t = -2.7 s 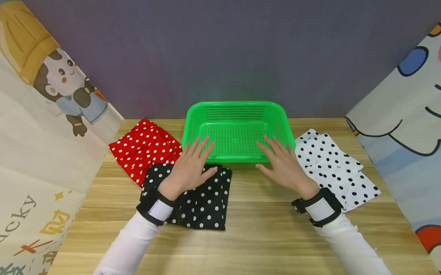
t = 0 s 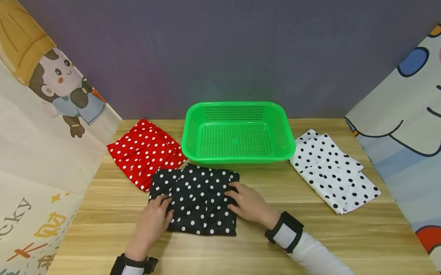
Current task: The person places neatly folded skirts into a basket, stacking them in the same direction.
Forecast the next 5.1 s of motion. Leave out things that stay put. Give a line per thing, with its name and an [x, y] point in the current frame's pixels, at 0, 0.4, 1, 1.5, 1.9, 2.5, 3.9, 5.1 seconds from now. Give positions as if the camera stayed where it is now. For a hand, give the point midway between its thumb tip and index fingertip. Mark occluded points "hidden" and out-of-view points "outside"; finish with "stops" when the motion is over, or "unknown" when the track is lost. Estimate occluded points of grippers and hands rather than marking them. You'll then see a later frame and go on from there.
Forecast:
black skirt with white polka dots: [195, 201] [203, 202] [217, 204] [227, 204] [234, 203] [240, 202] stops
left hand: [172, 207] [180, 208] [191, 213] [202, 214] [210, 213] [216, 213] [205, 194] [207, 198]
right hand: [228, 201] [237, 202] [251, 201] [263, 197] [271, 196] [276, 194] [279, 184] [275, 187]

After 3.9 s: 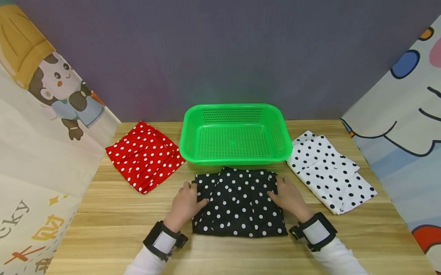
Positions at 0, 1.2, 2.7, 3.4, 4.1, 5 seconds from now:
black skirt with white polka dots: [238, 203] [236, 203] [239, 192] [236, 172] [238, 150] [237, 129]
left hand: [203, 195] [205, 199] [204, 192] [202, 170] [204, 146] [207, 122]
right hand: [276, 185] [273, 188] [281, 176] [277, 156] [276, 133] [275, 110]

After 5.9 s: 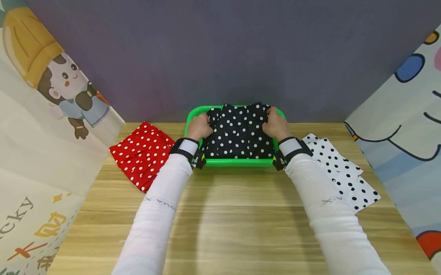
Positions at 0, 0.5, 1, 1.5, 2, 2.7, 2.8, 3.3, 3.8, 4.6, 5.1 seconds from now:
left hand: [210, 126] [212, 131] [213, 133] [217, 136] [214, 136] [210, 134] [209, 134] [204, 142] [201, 157] [201, 178] [207, 183]
right hand: [270, 116] [268, 124] [265, 125] [260, 127] [258, 132] [258, 127] [259, 128] [261, 143] [269, 157] [302, 166] [322, 168]

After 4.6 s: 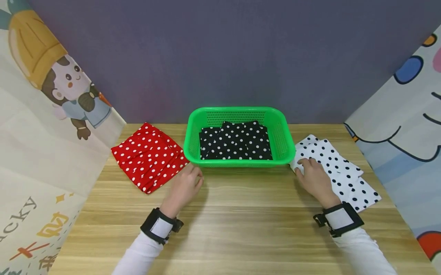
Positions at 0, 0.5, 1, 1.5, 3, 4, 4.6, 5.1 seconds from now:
white skirt with black polka dots: [334, 175] [334, 175] [334, 176] [332, 180] [327, 201] [301, 207] [278, 207] [260, 205]
left hand: [202, 179] [208, 183] [212, 184] [214, 185] [241, 197] [264, 206] [250, 210] [233, 209]
right hand: [303, 167] [322, 168] [322, 173] [326, 180] [326, 203] [298, 207] [276, 211] [280, 198]

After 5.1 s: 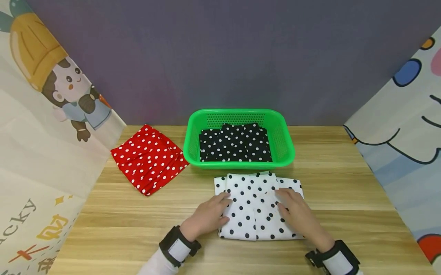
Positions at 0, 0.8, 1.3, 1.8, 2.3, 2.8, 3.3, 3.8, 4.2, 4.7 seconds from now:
white skirt with black polka dots: [260, 207] [242, 205] [239, 205] [239, 205] [239, 205] [239, 206] [240, 208] [241, 207] [241, 198] [241, 180]
left hand: [232, 211] [213, 209] [209, 208] [202, 196] [203, 199] [204, 200] [205, 202] [205, 202] [206, 194] [205, 175]
right hand: [280, 200] [277, 200] [273, 200] [279, 193] [277, 196] [275, 195] [275, 196] [281, 202] [283, 194] [280, 174]

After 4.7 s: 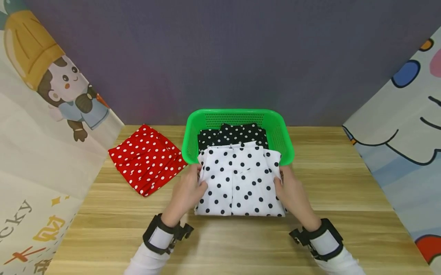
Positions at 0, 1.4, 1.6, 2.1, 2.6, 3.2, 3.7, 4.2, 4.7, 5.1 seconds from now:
white skirt with black polka dots: [240, 181] [237, 145] [237, 140] [237, 132] [237, 133] [237, 137] [238, 140] stops
left hand: [204, 176] [203, 137] [204, 133] [204, 125] [206, 126] [207, 127] [210, 128] [211, 129] [211, 139] [209, 138]
right hand: [280, 175] [275, 136] [275, 132] [273, 124] [271, 122] [270, 125] [265, 130] [262, 134] [261, 138] [262, 135]

